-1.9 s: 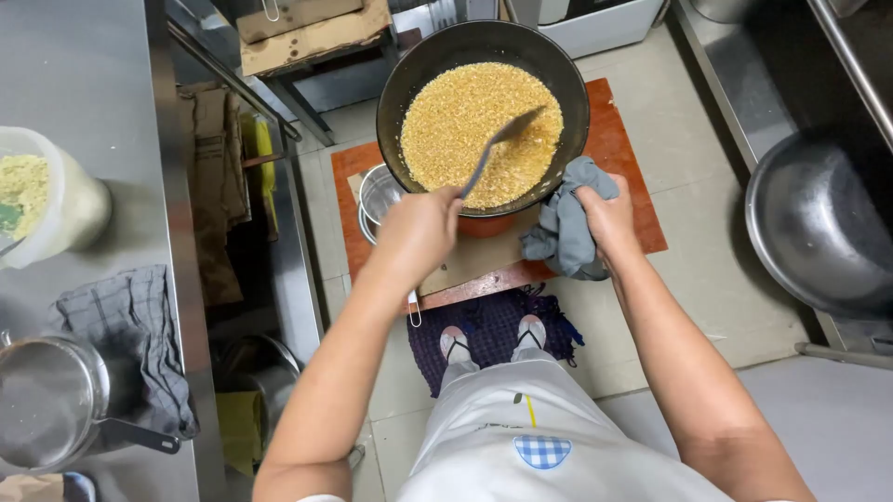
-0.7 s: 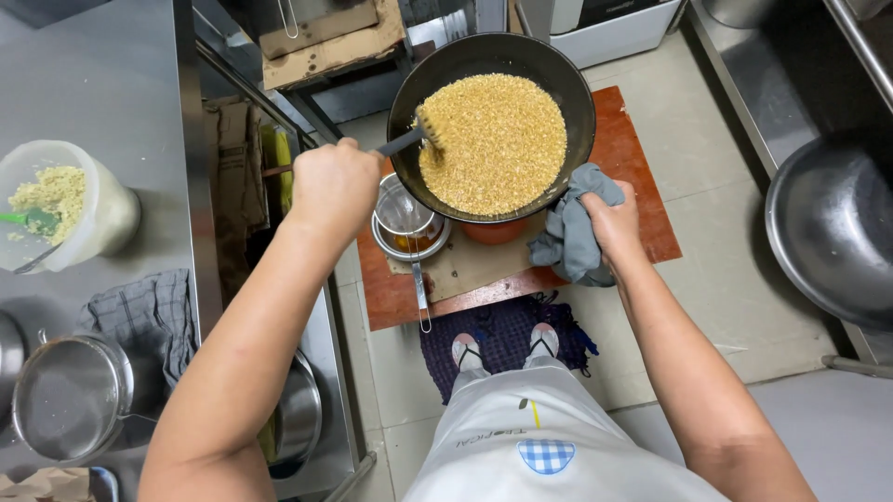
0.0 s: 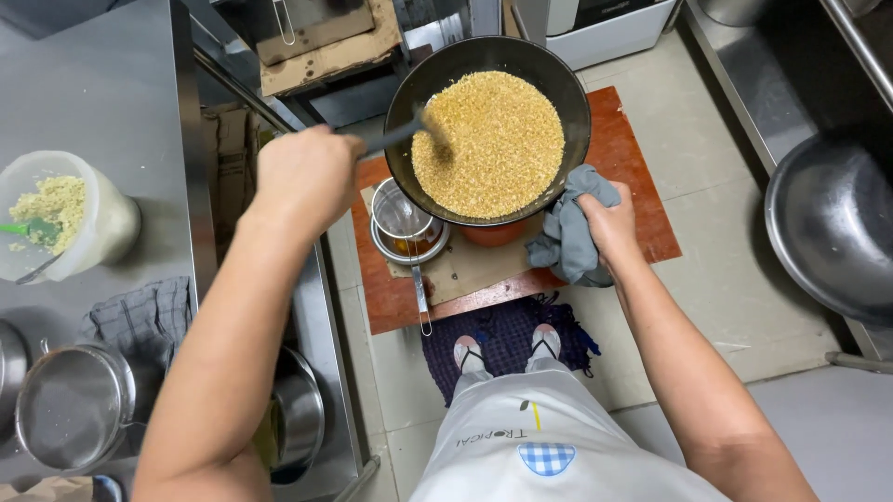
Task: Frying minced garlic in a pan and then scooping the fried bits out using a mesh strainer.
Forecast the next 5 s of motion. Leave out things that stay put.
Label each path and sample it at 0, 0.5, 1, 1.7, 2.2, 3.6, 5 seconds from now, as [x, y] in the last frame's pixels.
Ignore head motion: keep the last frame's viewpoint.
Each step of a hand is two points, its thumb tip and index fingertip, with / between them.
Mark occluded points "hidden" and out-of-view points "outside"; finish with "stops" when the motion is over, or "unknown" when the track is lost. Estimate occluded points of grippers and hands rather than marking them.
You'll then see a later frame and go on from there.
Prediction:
grey slotted spatula: [400, 134] [447, 211] [463, 191] [445, 205] [467, 209] [498, 187] [383, 146]
left hand: [342, 165]/[352, 167] [406, 261]/[412, 247] [441, 241]/[444, 233] [439, 261]/[440, 246] [461, 266]/[464, 246] [486, 243]/[488, 223] [373, 191]/[373, 183]

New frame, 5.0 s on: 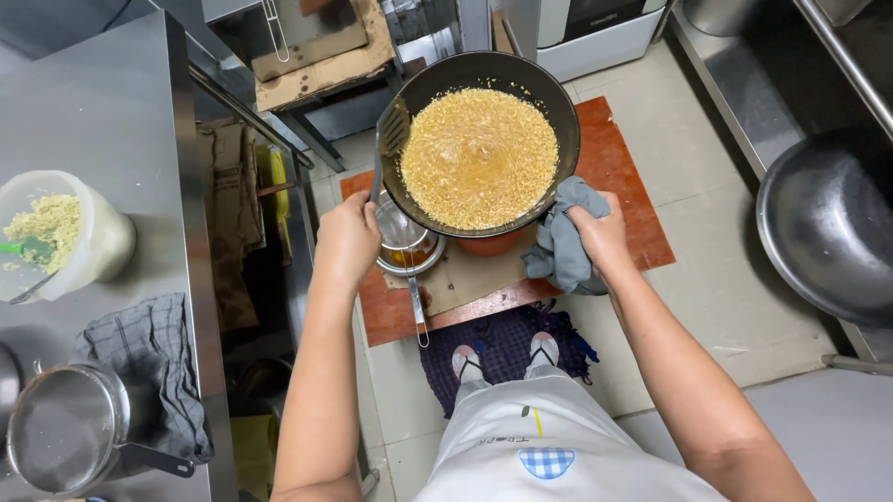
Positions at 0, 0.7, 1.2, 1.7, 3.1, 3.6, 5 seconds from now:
grey slotted spatula: [381, 160] [452, 117] [471, 188] [397, 231] [409, 141] [431, 229] [506, 203]
left hand: [371, 205]/[371, 197] [415, 156]/[424, 146] [415, 214]/[428, 208] [342, 262]/[349, 261] [350, 167]/[358, 165] [367, 252]/[382, 246] [470, 255]/[477, 247]

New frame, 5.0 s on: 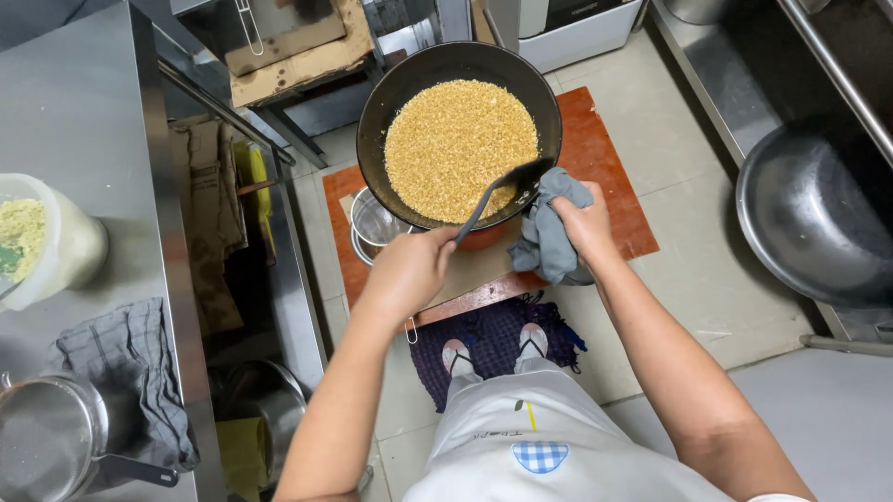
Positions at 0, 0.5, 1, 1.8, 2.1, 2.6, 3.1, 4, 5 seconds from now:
grey slotted spatula: [488, 194] [401, 201] [423, 187] [445, 172] [422, 214] [393, 201] [421, 198] [396, 210] [374, 253]
plain blue-grey cloth: [551, 229] [553, 230] [551, 227] [563, 224] [586, 240] [610, 349] [594, 355] [548, 259] [548, 259]
left hand: [453, 247]/[460, 239] [352, 254]/[362, 244] [390, 237]/[397, 227] [420, 230]/[425, 218] [390, 262]/[395, 255] [351, 243]/[361, 235] [394, 256]/[399, 242] [371, 282]/[379, 265] [363, 294]/[368, 280]
right hand: [551, 199]/[564, 187] [551, 199]/[565, 187] [552, 195]/[567, 183] [556, 199]/[577, 184] [591, 211]/[607, 202] [629, 313]/[647, 320] [599, 319]/[622, 325] [486, 221]/[505, 212] [498, 204]/[511, 202]

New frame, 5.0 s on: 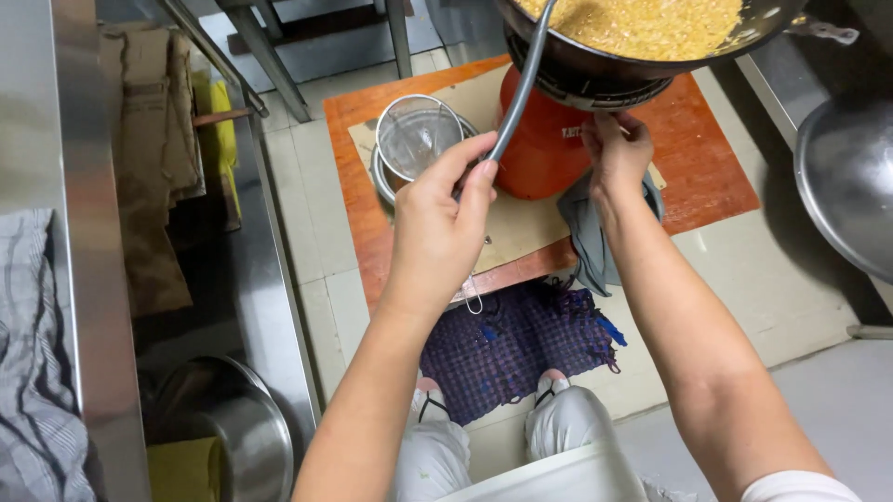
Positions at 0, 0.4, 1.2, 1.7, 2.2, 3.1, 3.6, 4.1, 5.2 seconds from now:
grey slotted spatula: [530, 70] [516, 102] [494, 146] [496, 146] [495, 142] outside [539, 1] outside outside
left hand: [487, 166]/[497, 138] [488, 166]/[499, 139] [480, 180]/[489, 152] [482, 181]/[491, 151] [483, 175]/[489, 146] [437, 27]/[449, 33] [436, 55]/[452, 66] outside outside
right hand: [603, 109]/[613, 113] [613, 110]/[620, 113] [608, 116]/[616, 128] [606, 115]/[612, 126] [606, 113]/[609, 123] [616, 322]/[630, 323] [672, 472]/[679, 478] [756, 366]/[755, 369] [765, 379]/[765, 383]

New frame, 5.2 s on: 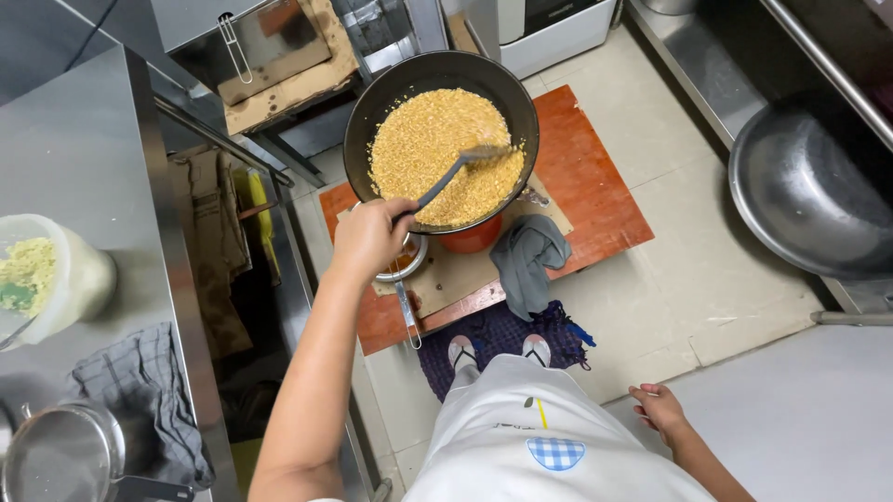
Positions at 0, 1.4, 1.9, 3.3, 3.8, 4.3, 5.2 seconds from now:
grey slotted spatula: [451, 174] [419, 204] [439, 197] [417, 175] [406, 229] [444, 178] [469, 183]
left hand: [409, 217]/[416, 208] [394, 259]/[399, 251] [412, 258]/[422, 242] [381, 236]/[398, 214] [349, 267]/[366, 260] [413, 230]/[421, 216] [434, 242]/[441, 229]
right hand: [630, 385]/[639, 387] [608, 393]/[617, 394] [595, 386]/[604, 386] [583, 385]/[592, 384] [595, 397]/[604, 397] [593, 403]/[604, 403] [605, 408]/[614, 408]

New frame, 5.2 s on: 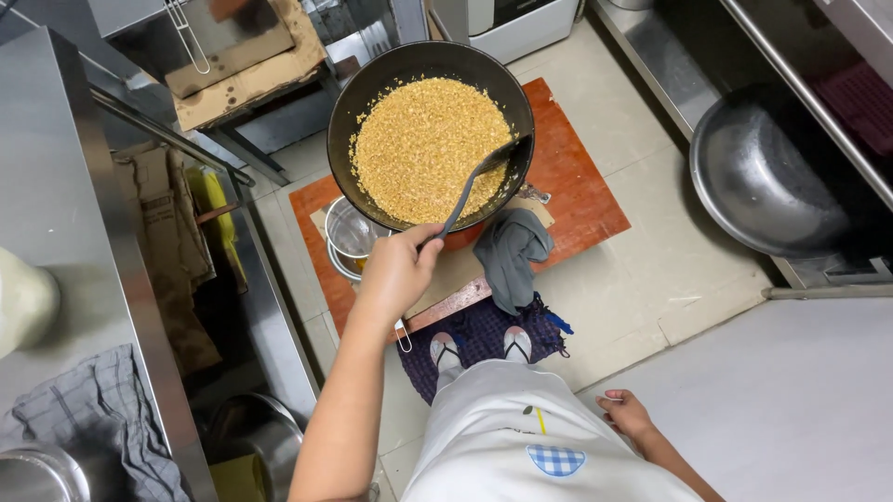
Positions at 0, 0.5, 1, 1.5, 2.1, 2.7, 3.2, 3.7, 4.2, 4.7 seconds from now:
grey slotted spatula: [472, 179] [391, 142] [338, 161] [403, 113] [421, 186] [324, 194] [371, 127] [367, 227] [389, 149] [414, 163]
left hand: [438, 242]/[443, 228] [379, 203]/[386, 188] [331, 212]/[338, 198] [374, 151]/[383, 145] [366, 220]/[379, 210] [257, 242]/[278, 241] [308, 160]/[326, 151] [308, 271]/[334, 256] [361, 207]/[366, 196] [394, 216]/[397, 204]

